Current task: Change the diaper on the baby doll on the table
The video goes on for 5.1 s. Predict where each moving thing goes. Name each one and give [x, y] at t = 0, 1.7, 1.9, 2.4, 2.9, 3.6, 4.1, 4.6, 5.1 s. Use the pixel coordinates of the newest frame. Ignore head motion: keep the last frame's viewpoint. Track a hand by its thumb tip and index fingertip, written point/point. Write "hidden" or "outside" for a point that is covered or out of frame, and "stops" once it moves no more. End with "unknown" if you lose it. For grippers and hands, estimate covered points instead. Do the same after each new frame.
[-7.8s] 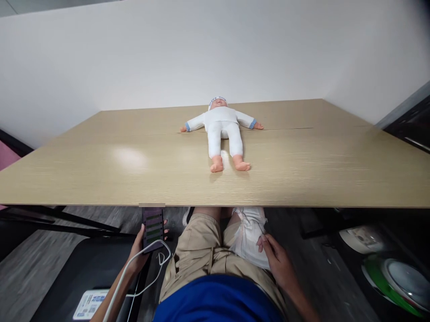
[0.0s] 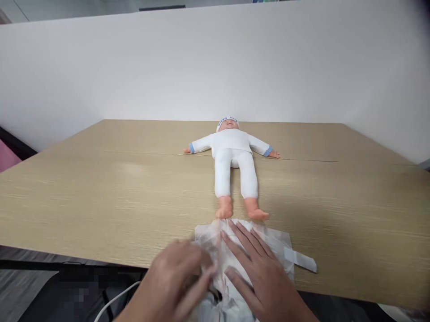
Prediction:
baby doll in white outfit: [232, 150] [222, 126] [225, 133] [228, 146] [227, 147] [227, 161] stops
white disposable diaper: [239, 264] [226, 181] [229, 181] [229, 181] [229, 181] [230, 152] [228, 167] [231, 173] [231, 177]
left hand: [209, 244]/[214, 243] [245, 140]/[252, 129] [249, 155]/[253, 142] [204, 196]/[220, 182] [202, 188]/[218, 188] [221, 141]/[215, 150] unknown
right hand: [230, 268]/[221, 234] [232, 155]/[228, 158] [246, 165]/[247, 152] [263, 186]/[248, 183] [263, 191]/[246, 188] [249, 146]/[250, 156] [240, 150]/[240, 158] [262, 174]/[269, 177] [258, 177]/[267, 183]

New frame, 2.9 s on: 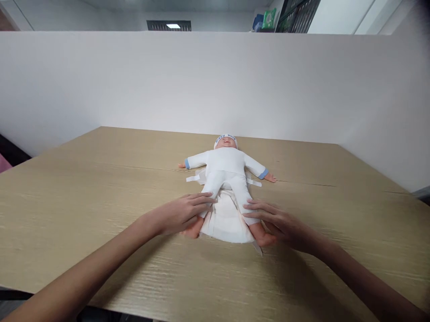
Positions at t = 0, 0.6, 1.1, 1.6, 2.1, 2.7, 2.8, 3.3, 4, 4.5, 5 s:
baby doll in white outfit: [226, 168] [225, 183] stops
white disposable diaper: [226, 213] [229, 180] [227, 192] [230, 200] [229, 202] [226, 203] [226, 203] [222, 198] [218, 202] [222, 202] [225, 200]
left hand: [198, 216]/[215, 216] [220, 167]/[214, 174] unknown
right hand: [262, 222]/[245, 217] [248, 172]/[250, 181] [240, 175]/[239, 181] [262, 199]/[268, 202] [257, 203]/[266, 208] [240, 181]/[244, 187] [240, 188]/[239, 184] [232, 184]/[229, 181] [208, 186]/[220, 185] [219, 176]/[225, 180] [236, 236]/[233, 234]

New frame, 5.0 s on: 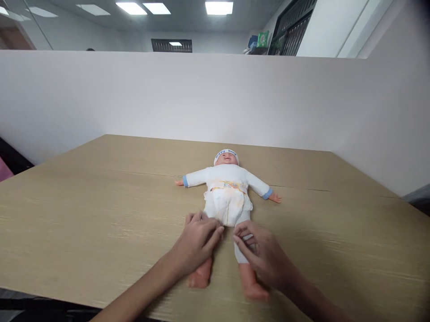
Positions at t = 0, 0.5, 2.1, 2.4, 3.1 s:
left hand: [223, 230]/[219, 240] [224, 223]/[216, 228] unknown
right hand: [238, 236]/[236, 236] [232, 226]/[237, 235] [236, 218]/[241, 222] [239, 216]/[239, 226] [252, 189]/[257, 181]

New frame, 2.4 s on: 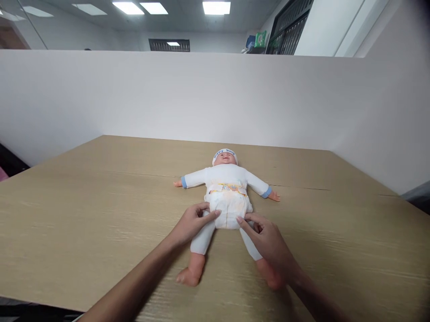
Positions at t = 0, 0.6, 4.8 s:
baby doll in white outfit: [226, 188] [227, 188] outside
white disposable diaper: [227, 206] [228, 205] outside
left hand: [221, 211]/[217, 220] [204, 184]/[203, 174] outside
right hand: [239, 217]/[238, 226] [251, 189]/[256, 181] outside

